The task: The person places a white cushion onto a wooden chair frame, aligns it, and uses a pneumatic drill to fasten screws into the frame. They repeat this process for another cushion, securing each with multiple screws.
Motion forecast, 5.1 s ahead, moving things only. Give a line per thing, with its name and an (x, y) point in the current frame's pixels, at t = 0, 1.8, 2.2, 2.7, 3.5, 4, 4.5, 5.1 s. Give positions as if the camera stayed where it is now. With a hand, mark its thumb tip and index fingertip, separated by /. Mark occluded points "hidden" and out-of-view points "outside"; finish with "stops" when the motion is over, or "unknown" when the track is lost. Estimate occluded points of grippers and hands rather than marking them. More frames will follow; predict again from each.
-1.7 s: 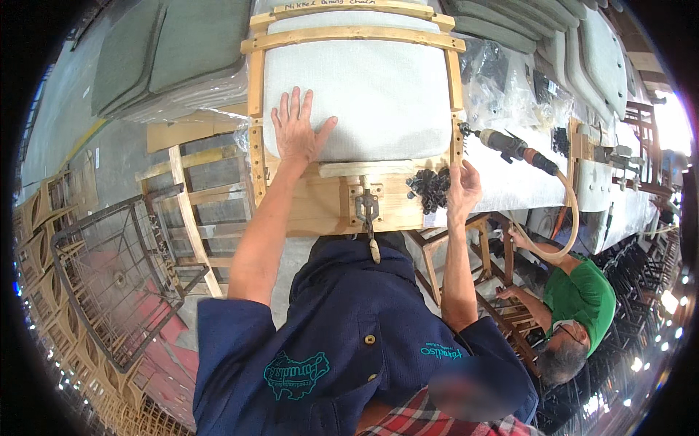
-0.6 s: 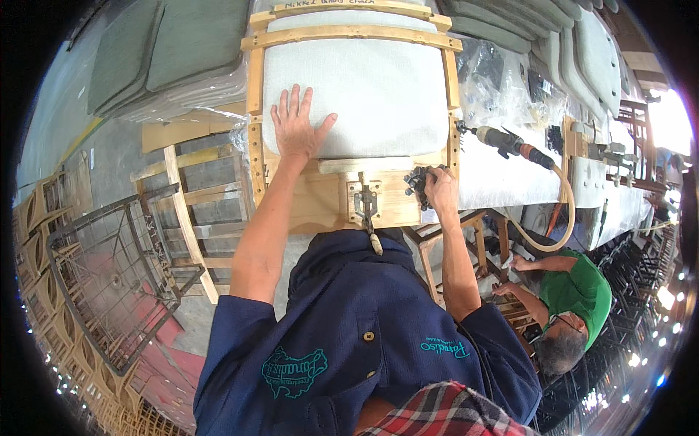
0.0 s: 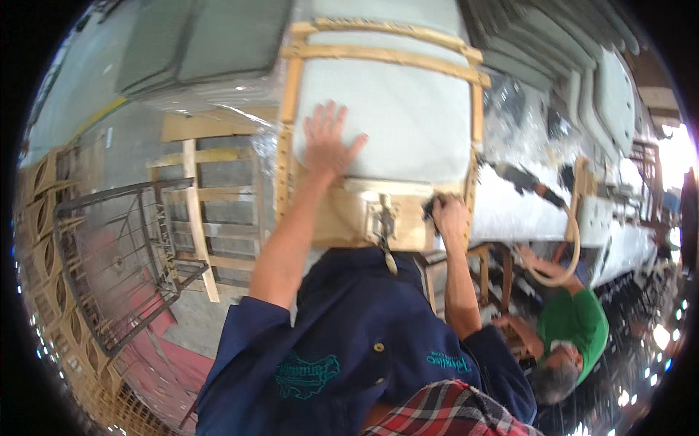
toggle clamp lever: (388, 249) (388, 249) (388, 249) (388, 249) (391, 251) (384, 228) (384, 203) (387, 216)
left hand: (365, 140)/(343, 108) (362, 139)/(341, 108) (360, 135)/(341, 105) (365, 136)/(343, 106) (400, 163)/(387, 133) (400, 157)/(388, 129) (395, 154)/(381, 123) unknown
right hand: (437, 199)/(441, 200) (458, 189)/(462, 182) (450, 201)/(452, 198) (444, 196)/(448, 194) (377, 256)/(386, 242) (375, 231)/(379, 223) (385, 187)/(393, 175) (409, 159)/(425, 145)

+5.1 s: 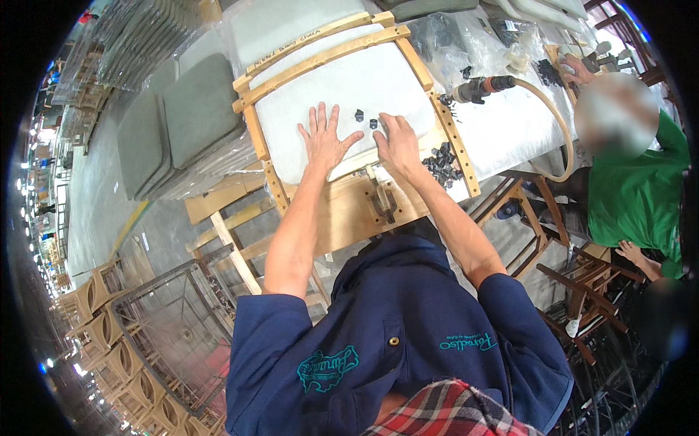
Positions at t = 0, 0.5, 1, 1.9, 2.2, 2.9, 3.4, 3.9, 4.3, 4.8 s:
black plastic clip: (359, 114) (358, 113) (352, 107) (351, 107) (348, 108) (342, 105) (302, 110) stops
black plastic clip: (374, 123) (372, 119) (374, 114) (375, 114) (375, 115) (381, 115) (347, 75) (326, 65) (323, 66) hidden
right hand: (377, 134)/(383, 115) (367, 124)/(370, 117) (368, 122)/(371, 115) (369, 122)/(371, 116) (368, 122)/(370, 116) (375, 119)/(376, 112) (344, 80)/(344, 77) (328, 69)/(331, 67) (326, 70)/(327, 68) (322, 70)/(322, 71)

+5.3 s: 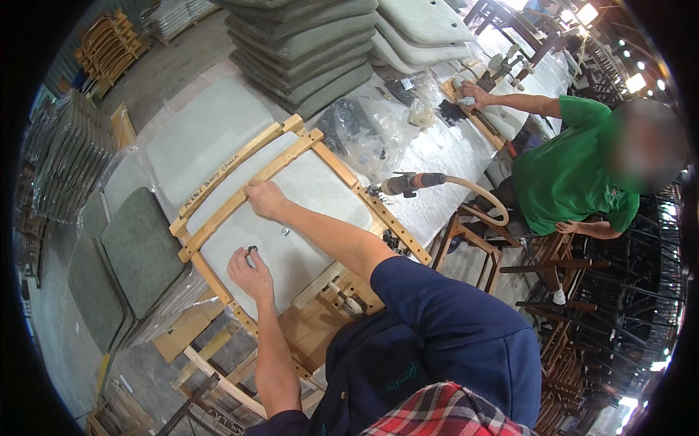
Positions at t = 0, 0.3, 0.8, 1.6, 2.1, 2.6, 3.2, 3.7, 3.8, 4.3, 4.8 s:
black plastic clip: (251, 250) (252, 250) (252, 250) (256, 246) (255, 249) (255, 249) (255, 249) (215, 243) (212, 240) (214, 237) (217, 235)
black plastic clip: (285, 231) (285, 231) (289, 227) (295, 220) (295, 167) (291, 161) (298, 160) (292, 164) stops
left hand: (252, 253)/(247, 254) (253, 253)/(247, 253) (253, 251)/(246, 252) (257, 250)/(251, 250) (256, 251)/(250, 251) (256, 252)/(250, 252) (258, 251)/(251, 251) (217, 244)/(213, 244) (215, 242)/(211, 241) (217, 235)/(204, 232) (218, 235)/(203, 227)
right hand: (251, 196)/(250, 196) (252, 197)/(249, 194) (275, 235)/(275, 227) (295, 222)/(291, 217) (301, 161)/(299, 159) (295, 160)/(294, 154) (293, 165)/(301, 152) (294, 216)/(293, 200) stops

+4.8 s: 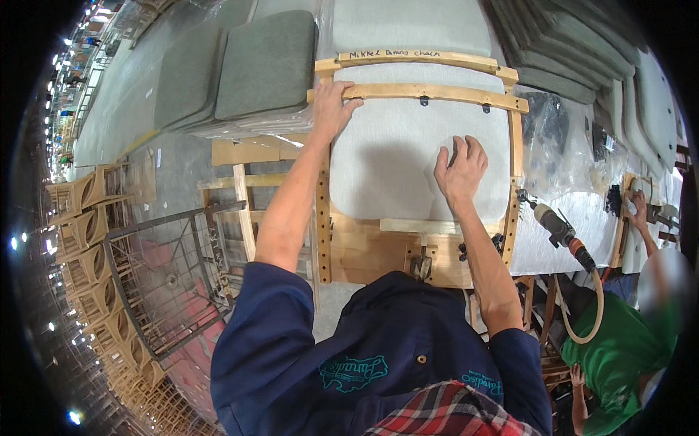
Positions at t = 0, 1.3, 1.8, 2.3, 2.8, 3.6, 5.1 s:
left hand: (360, 103)/(351, 85) (357, 100)/(343, 82) (422, 178)/(413, 152) (424, 174)/(416, 153) (427, 174)/(418, 154) (430, 173)/(420, 153) (430, 173)/(431, 168)
right hand: (446, 151)/(458, 138) (447, 163)/(458, 152) (522, 223)/(524, 213) (519, 214)/(519, 209) (523, 210)/(523, 209) (522, 210)/(528, 213) (546, 218)/(565, 218)

